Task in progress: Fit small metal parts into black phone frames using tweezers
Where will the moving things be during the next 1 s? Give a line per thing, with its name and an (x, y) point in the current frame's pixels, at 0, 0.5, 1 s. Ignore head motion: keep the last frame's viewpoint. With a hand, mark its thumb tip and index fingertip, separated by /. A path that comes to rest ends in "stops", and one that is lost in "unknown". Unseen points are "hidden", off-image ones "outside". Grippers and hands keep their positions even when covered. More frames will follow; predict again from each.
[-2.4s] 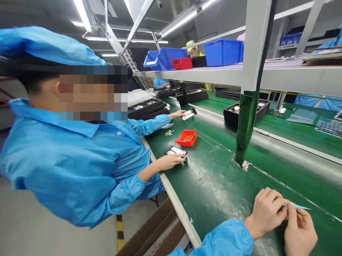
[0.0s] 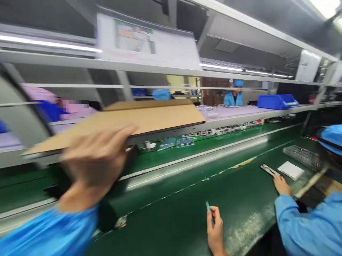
light blue tweezers: (208, 209) (235, 210) (234, 206)
cardboard folder with white parts tray: (123, 124) (158, 183) (192, 239)
right hand: (239, 195)/(240, 192) (235, 209)/(233, 214) (229, 204)/(227, 208)

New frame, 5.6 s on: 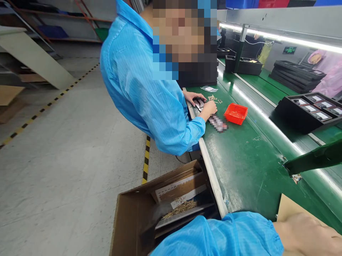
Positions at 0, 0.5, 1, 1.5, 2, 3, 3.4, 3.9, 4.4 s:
cardboard folder with white parts tray: hidden (306, 221) outside outside outside outside outside outside outside

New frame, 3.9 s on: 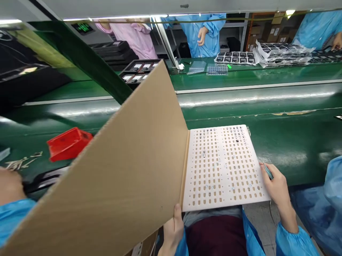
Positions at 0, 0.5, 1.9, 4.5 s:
light blue tweezers: (268, 171) (271, 170) (274, 177) (266, 124)
cardboard folder with white parts tray: (187, 169) (189, 171) (189, 178) (213, 161)
left hand: (175, 203)/(172, 191) (179, 204)/(181, 196) (170, 210)/(175, 210) (120, 207)/(125, 196)
right hand: (262, 168)/(258, 165) (265, 168)/(263, 166) (266, 174)/(266, 175) (253, 123)/(260, 120)

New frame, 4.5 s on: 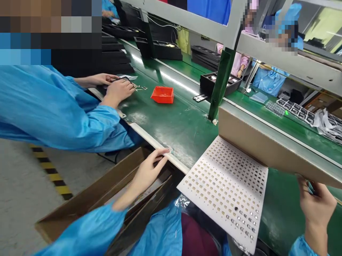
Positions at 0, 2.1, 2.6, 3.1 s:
light blue tweezers: (310, 187) (244, 220) (229, 231) (271, 207)
cardboard folder with white parts tray: (235, 178) (236, 135) (240, 167) (242, 168)
left hand: (170, 156)/(171, 151) (191, 115)/(198, 119) (218, 145)/(222, 148) (220, 165)/(225, 161)
right hand: (299, 176)/(303, 178) (250, 204)/(235, 203) (227, 222)/(214, 224) (265, 202)/(256, 198)

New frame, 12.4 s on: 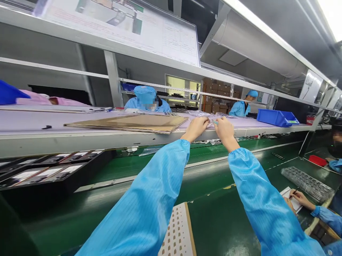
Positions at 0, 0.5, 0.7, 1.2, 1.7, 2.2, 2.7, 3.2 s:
light blue tweezers: (216, 123) (213, 123) (211, 123) (256, 185) (257, 217) (223, 248) (209, 239) outside
white backing sheet with gray film: hidden hidden hidden (233, 177) (234, 220) outside outside outside
clear plastic bag: (206, 116) (199, 114) (203, 117) (195, 106) (200, 121) (189, 131) hidden hidden
left hand: (206, 122)/(209, 124) (205, 121)/(206, 123) (204, 118)/(199, 126) (207, 122)/(205, 114) (201, 123)/(198, 124) (200, 245)/(204, 215) outside/(162, 245) outside
right hand: (214, 124)/(215, 123) (205, 120)/(208, 126) (205, 119)/(207, 127) (247, 170)/(248, 175) (241, 212)/(235, 202) outside (204, 247)/(198, 242) outside

